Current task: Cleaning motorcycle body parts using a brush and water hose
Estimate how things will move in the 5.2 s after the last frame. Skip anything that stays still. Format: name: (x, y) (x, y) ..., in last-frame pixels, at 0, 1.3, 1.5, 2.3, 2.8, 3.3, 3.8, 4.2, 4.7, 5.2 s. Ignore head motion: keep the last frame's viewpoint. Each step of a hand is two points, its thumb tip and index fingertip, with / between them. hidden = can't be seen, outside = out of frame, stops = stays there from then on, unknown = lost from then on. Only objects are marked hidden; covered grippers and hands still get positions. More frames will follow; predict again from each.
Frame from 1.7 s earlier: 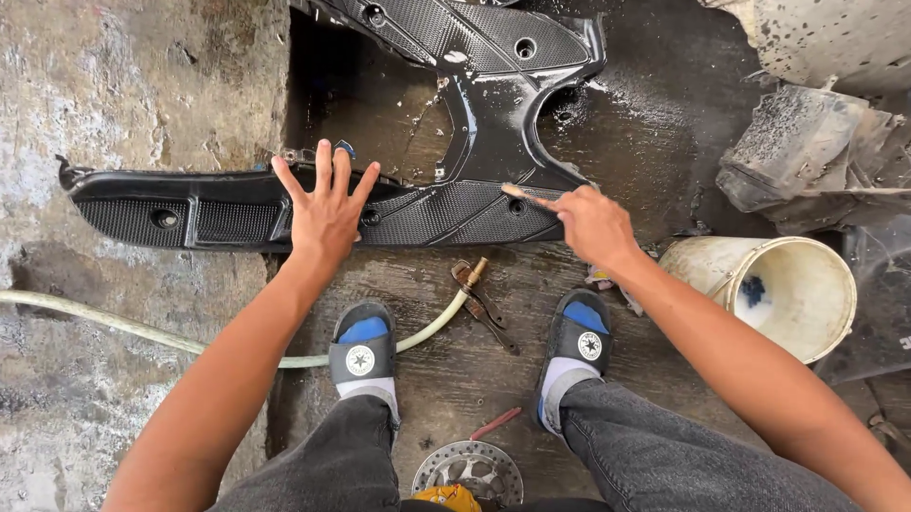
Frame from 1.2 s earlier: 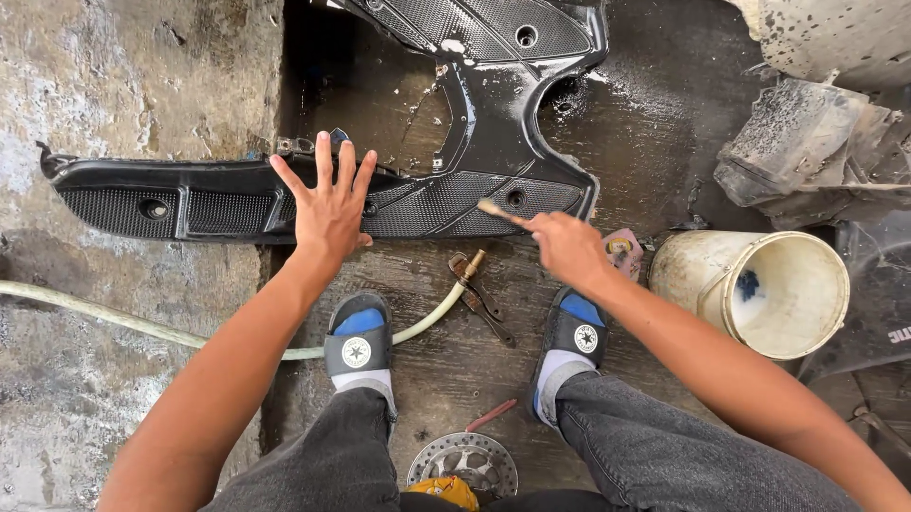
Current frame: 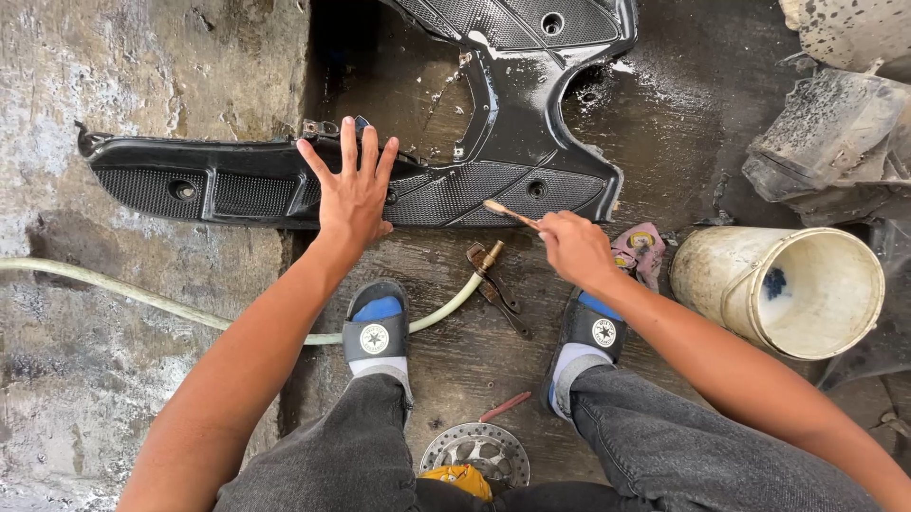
orange toothbrush: (522, 219) (525, 223) (549, 209) (559, 198) (583, 174) (590, 169) (572, 180) (577, 185) (601, 170) (618, 169)
right hand: (544, 235)/(542, 233) (545, 238)/(542, 238) (565, 228)/(562, 227) (578, 215)/(570, 213) (605, 193)/(595, 193) (611, 189)/(602, 186) (596, 199)/(589, 200) (598, 204)/(593, 204) (630, 194)/(624, 188) (650, 187)/(644, 187)

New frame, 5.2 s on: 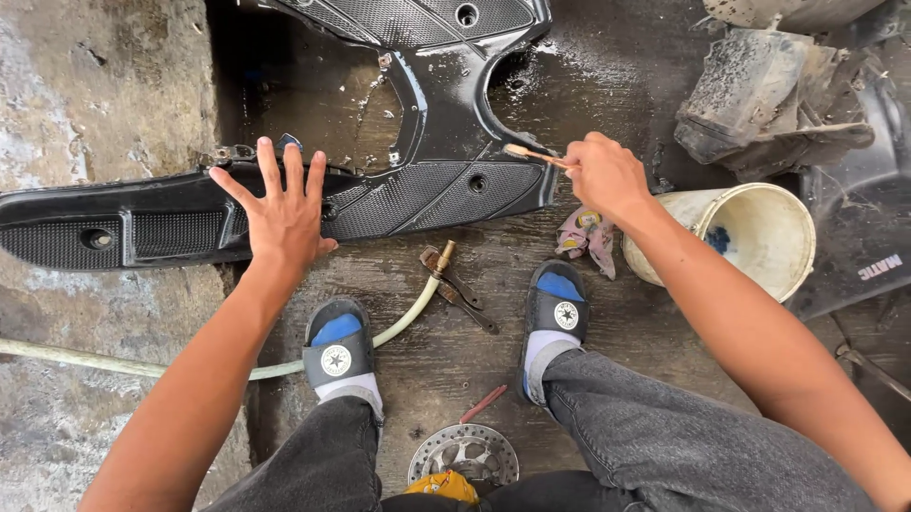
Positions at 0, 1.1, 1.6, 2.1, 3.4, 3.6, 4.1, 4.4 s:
orange toothbrush: (545, 159) (573, 163) (571, 162) (540, 192) (540, 210) (503, 222) (529, 214) (508, 218)
right hand: (578, 173)/(572, 173) (604, 159)/(600, 159) (604, 146)/(600, 155) (564, 181)/(559, 182) (560, 188)/(569, 200) (517, 204)/(526, 216) (551, 199)/(564, 209) (526, 211)/(535, 211)

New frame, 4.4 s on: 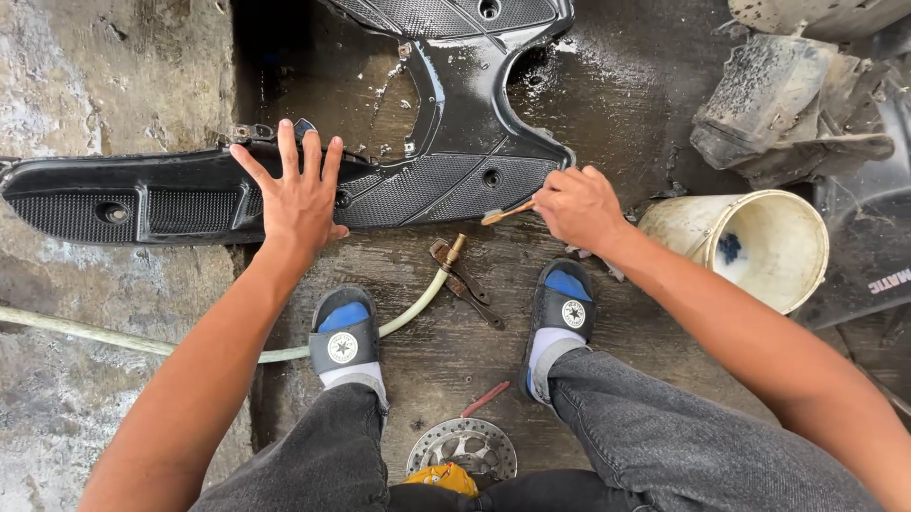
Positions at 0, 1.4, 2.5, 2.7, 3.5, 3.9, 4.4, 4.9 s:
orange toothbrush: (520, 209) (527, 204) (545, 199) (533, 201) (485, 219) (472, 223) (459, 223) (440, 224)
right hand: (538, 203)/(547, 204) (548, 204)/(551, 198) (568, 190)/(565, 192) (551, 194)/(552, 191) (498, 205)/(505, 212) (486, 205)/(488, 211) (482, 210)/(481, 210) (461, 209)/(460, 211)

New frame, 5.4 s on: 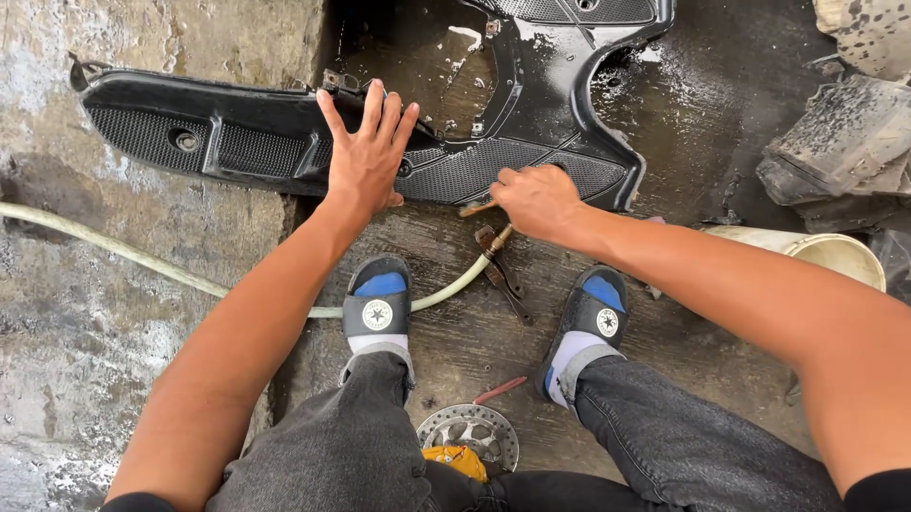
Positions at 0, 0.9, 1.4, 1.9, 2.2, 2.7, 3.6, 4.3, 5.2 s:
orange toothbrush: (488, 206) (512, 200) (530, 175) (550, 167) (537, 177) (551, 173) (516, 185) (534, 183) (558, 162)
right hand: (510, 195)/(512, 197) (534, 197)/(543, 198) (556, 173)/(563, 176) (575, 172)/(580, 169) (555, 181)/(561, 179) (572, 177)/(578, 173) (535, 186)/(539, 181) (552, 182)/(557, 176) (580, 159)/(584, 154)

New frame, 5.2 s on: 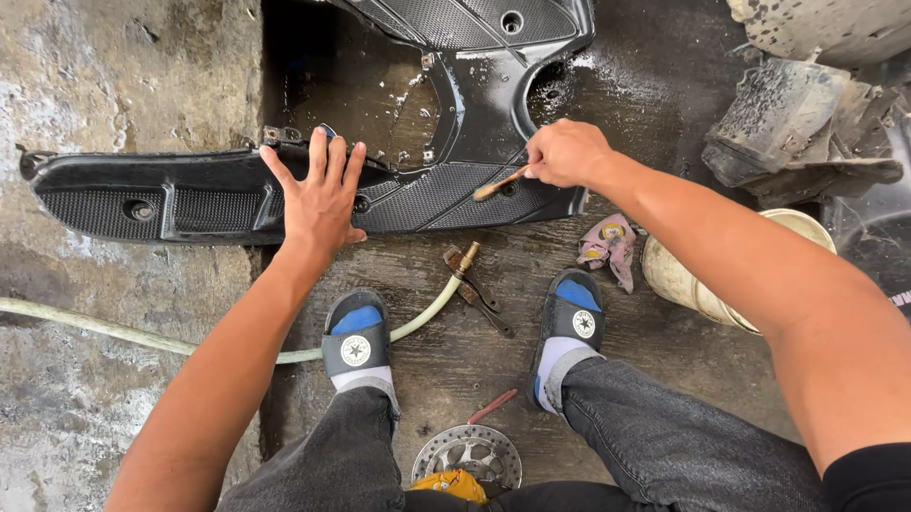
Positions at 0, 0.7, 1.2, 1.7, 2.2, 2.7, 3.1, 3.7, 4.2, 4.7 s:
orange toothbrush: (510, 179) (522, 173) (569, 155) (578, 155) (588, 158) (603, 162) (600, 158) (598, 161) (561, 195) (566, 168)
right hand: (529, 173)/(533, 168) (541, 170)/(545, 163) (597, 154)/(604, 151) (602, 151)/(609, 153) (617, 150)/(622, 147) (627, 154)/(636, 144) (632, 145)/(633, 141) (620, 152)/(630, 149) (583, 185)/(585, 183) (586, 159)/(597, 156)

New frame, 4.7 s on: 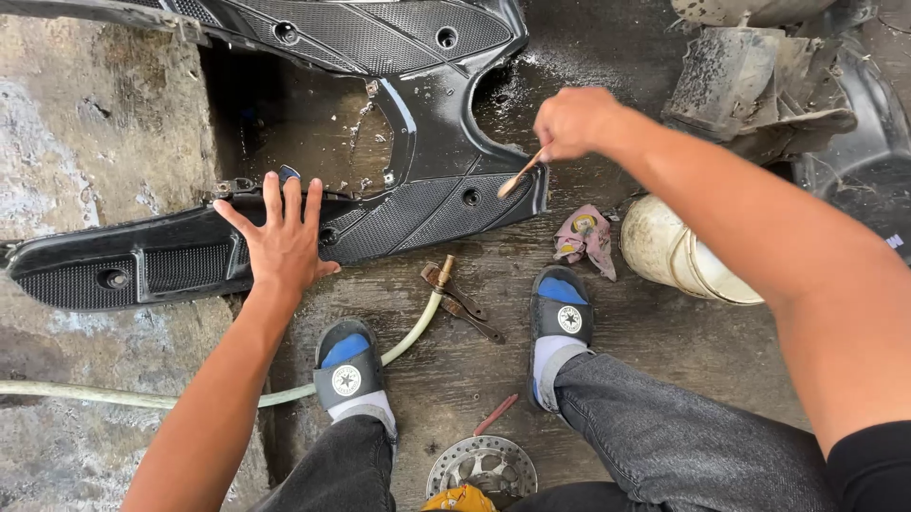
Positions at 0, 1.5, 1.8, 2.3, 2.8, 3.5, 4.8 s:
orange toothbrush: (527, 169) (610, 150) (541, 243) (531, 238) (528, 233) (541, 227) (534, 227)
left hand: (333, 268)/(313, 180) (352, 251)/(340, 158) (367, 239)/(378, 169) (533, 224)/(526, 167) (507, 225)/(509, 172) (500, 224)/(503, 173) (499, 220)/(504, 170)
right hand: (544, 157)/(554, 152) (628, 180)/(627, 180) (545, 254)/(542, 248) (531, 251)/(526, 247) (531, 253)/(523, 252) (547, 247)/(542, 250) (534, 252)/(534, 252)

